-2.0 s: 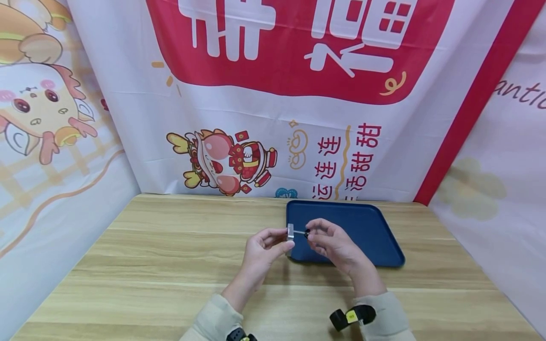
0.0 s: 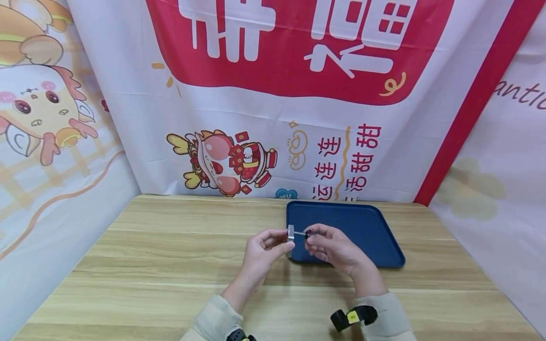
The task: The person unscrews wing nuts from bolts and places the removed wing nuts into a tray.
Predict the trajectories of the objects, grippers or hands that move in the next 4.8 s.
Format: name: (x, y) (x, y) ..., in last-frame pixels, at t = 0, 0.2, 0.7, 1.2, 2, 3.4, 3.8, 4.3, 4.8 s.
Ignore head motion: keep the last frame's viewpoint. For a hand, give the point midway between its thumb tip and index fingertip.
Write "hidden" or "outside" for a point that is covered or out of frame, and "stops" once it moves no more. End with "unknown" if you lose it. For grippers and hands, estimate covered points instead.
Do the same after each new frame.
right hand: (302, 235) (302, 234) (302, 231) (309, 225) (304, 231) (305, 231) (305, 227) (302, 232) (302, 233)

